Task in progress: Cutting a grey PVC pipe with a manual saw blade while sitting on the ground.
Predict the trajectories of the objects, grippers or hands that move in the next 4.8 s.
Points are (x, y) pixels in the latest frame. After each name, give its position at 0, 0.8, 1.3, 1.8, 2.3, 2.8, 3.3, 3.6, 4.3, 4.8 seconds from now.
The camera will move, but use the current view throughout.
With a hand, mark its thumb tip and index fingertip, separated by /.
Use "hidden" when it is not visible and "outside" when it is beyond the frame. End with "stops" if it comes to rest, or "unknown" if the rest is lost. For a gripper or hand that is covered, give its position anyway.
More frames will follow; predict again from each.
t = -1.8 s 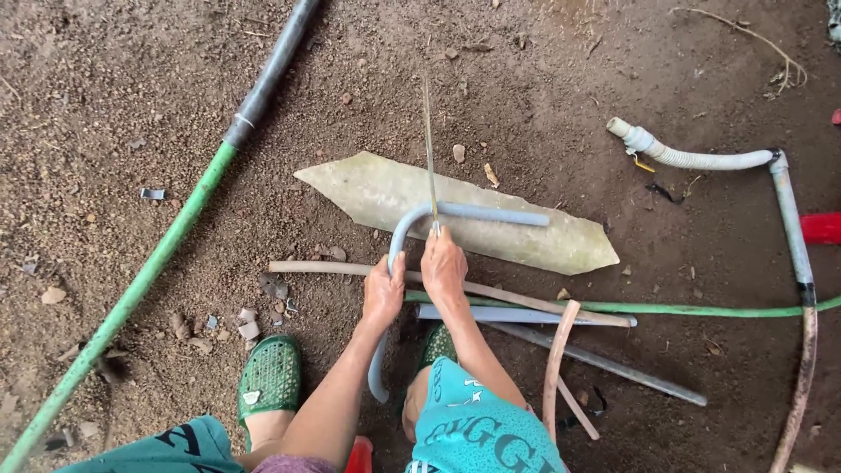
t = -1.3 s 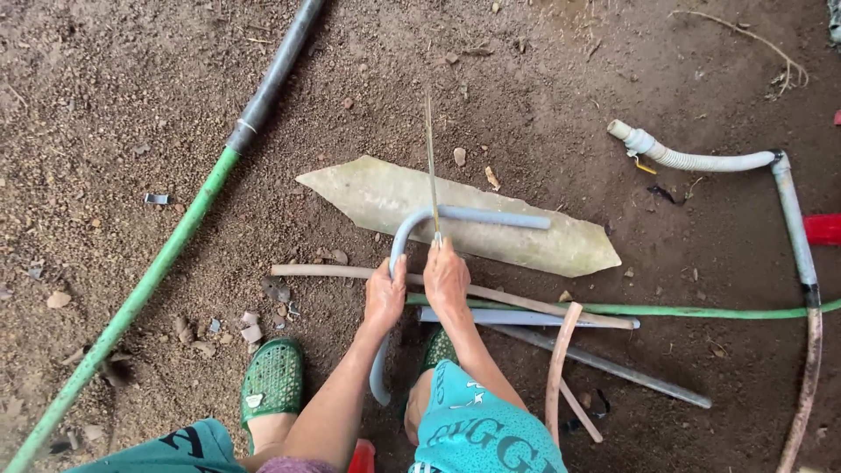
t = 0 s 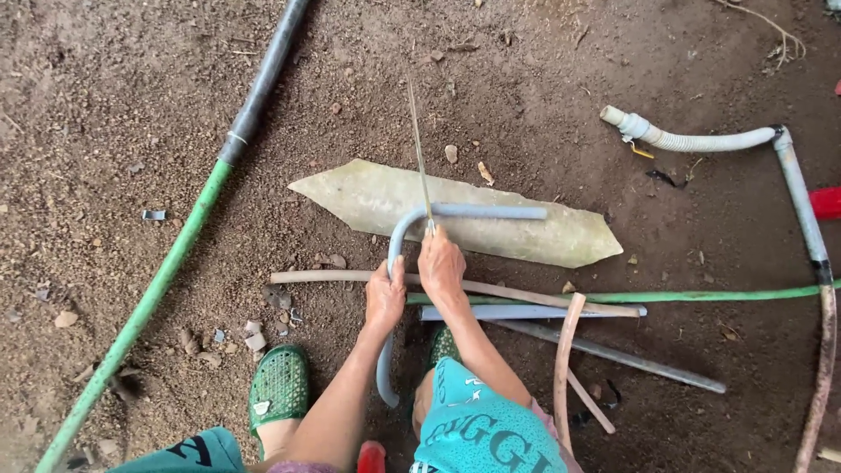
right hand: (429, 230)/(429, 240) (431, 231)/(432, 235) (434, 239)/(430, 246) (432, 238)/(431, 245) (431, 227)/(428, 239) (432, 238)/(431, 251) stops

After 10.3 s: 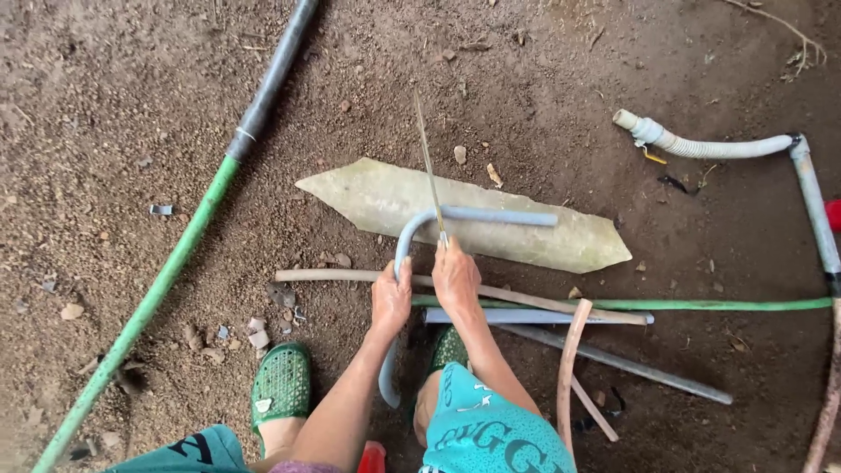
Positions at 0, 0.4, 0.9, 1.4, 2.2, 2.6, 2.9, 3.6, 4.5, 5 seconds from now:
bent grey PVC pipe: (409, 230) (410, 230) (409, 229) (413, 229) (409, 221) (400, 213) (406, 212) (416, 232) (416, 232) (418, 225)
thin metal saw blade: (430, 168) (432, 171) (431, 167) (430, 160) (477, 213) (515, 240) (531, 255) (504, 188) (431, 166) (436, 164)
left hand: (406, 260)/(409, 280) (408, 260)/(410, 280) (408, 261)/(410, 279) (410, 260)/(411, 281) (409, 256)/(405, 268) (396, 248)/(385, 238) (396, 228)/(392, 231) (302, 222)/(301, 209) (390, 283)/(373, 276) (409, 258)/(391, 258)
right hand: (446, 243)/(442, 251) (445, 248)/(444, 253) (442, 244)/(441, 252) (445, 231)/(444, 231) (483, 289)/(470, 298) (495, 301)/(488, 314) (498, 303)/(491, 315) (506, 260)/(501, 269) (443, 241)/(444, 240) (443, 239)/(445, 244)

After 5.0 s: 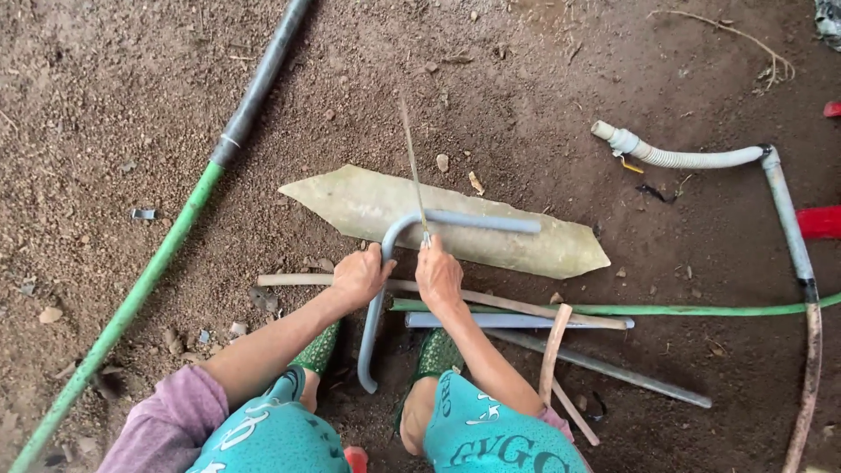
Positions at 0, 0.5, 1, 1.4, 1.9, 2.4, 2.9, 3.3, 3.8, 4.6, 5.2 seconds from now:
left hand: (391, 263)/(373, 264) (392, 263)/(376, 265) (392, 262)/(376, 266) (393, 263)/(378, 265) (395, 270)/(379, 272) (389, 255)/(373, 264) (394, 296)/(385, 302) (397, 303)/(388, 316) (397, 294)/(391, 311) (393, 240)/(378, 243) (394, 238)/(378, 243)

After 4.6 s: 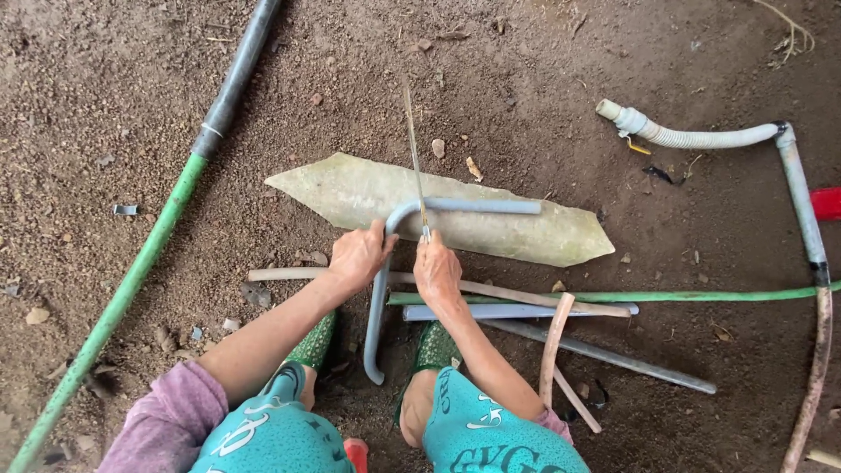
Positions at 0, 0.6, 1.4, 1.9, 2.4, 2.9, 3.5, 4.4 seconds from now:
left hand: (396, 240)/(380, 242) (397, 238)/(380, 243) (398, 240)/(381, 244) (397, 244)/(380, 249) (394, 240)/(389, 224) (391, 240)/(407, 210) stops
right hand: (423, 239)/(423, 245) (429, 238)/(426, 246) (425, 229)/(423, 230) (424, 245)/(427, 246) (438, 250)/(441, 248) (431, 247)/(433, 257) (428, 245)/(428, 254) (427, 240)/(428, 249)

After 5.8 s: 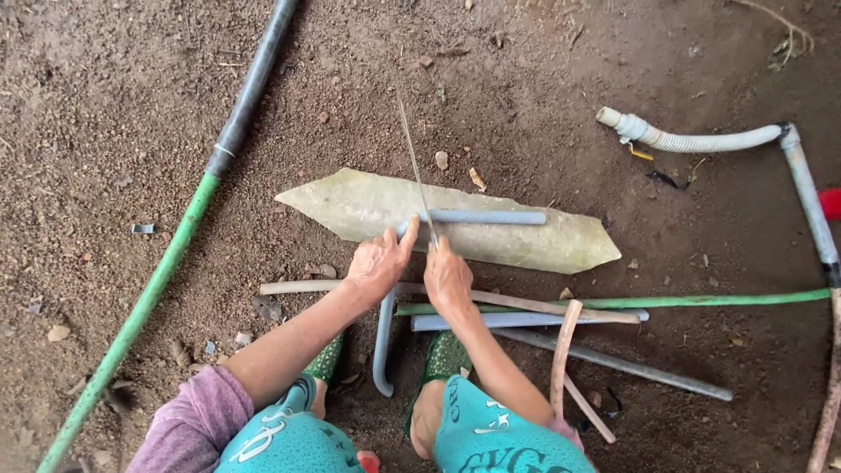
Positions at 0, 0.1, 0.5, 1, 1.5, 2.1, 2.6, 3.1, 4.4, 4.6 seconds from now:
thin metal saw blade: (417, 172) (422, 184) (421, 183) (420, 184) (422, 175) (426, 188) (423, 172) (424, 183) (421, 173) (417, 165)
right hand: (432, 243)/(432, 253) (436, 261)/(436, 269) (438, 258)/(435, 268) (433, 258)/(435, 267) (432, 250)/(433, 255) (438, 260)/(434, 266) (433, 248)/(435, 253) (435, 259)/(433, 267) (432, 249)/(433, 259) (432, 242)/(432, 248)

